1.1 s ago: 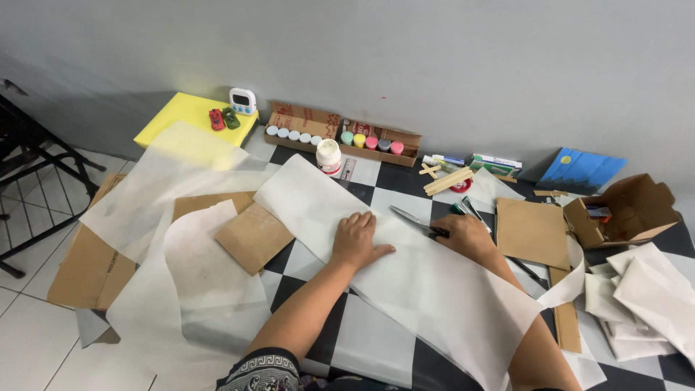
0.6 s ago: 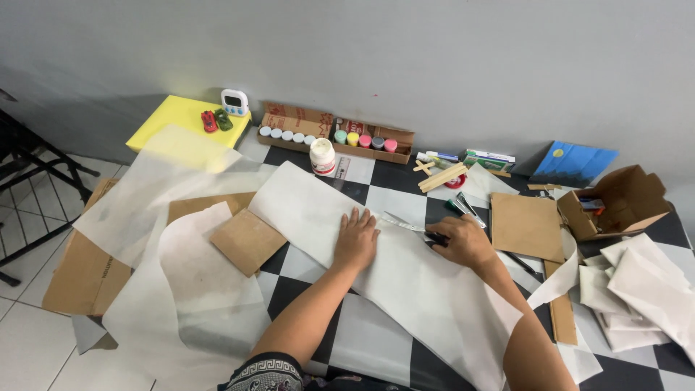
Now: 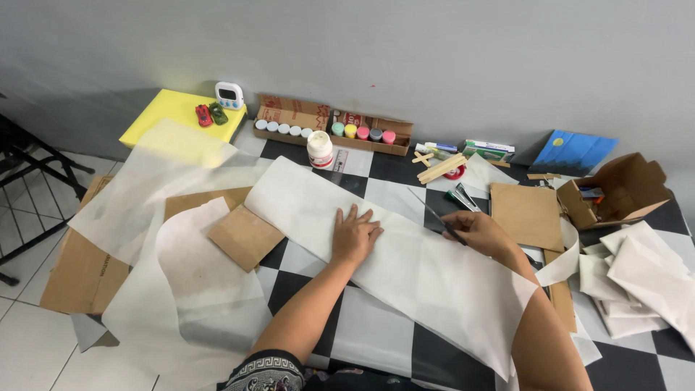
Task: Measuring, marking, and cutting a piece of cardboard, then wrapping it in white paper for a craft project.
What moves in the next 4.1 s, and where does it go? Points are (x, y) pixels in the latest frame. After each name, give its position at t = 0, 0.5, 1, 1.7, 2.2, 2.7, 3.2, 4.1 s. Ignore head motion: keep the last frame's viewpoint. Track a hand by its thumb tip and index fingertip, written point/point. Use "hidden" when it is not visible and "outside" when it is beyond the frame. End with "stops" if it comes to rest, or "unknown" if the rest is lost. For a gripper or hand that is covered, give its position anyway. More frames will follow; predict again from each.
black-handled scissors: (441, 219) (419, 224) (422, 209) (400, 227) (406, 215) (396, 217) (382, 201) hidden
long folded white paper sheet: (389, 256) (381, 256) (383, 253) (374, 256) (378, 253) (371, 255) (369, 248) (370, 248)
left hand: (381, 230)/(379, 224) (371, 220)/(369, 225) (381, 228)/(374, 231) (376, 228)/(376, 228) (368, 225)/(371, 225) (365, 218)/(367, 221) (352, 218)/(350, 199) (360, 224)/(340, 201)
right hand: (441, 237)/(440, 223) (427, 241)/(418, 230) (425, 217)/(420, 215) (399, 243)/(403, 231) (418, 234)/(417, 211) (406, 237)/(406, 213) (407, 223)/(399, 208) (400, 221)/(391, 215)

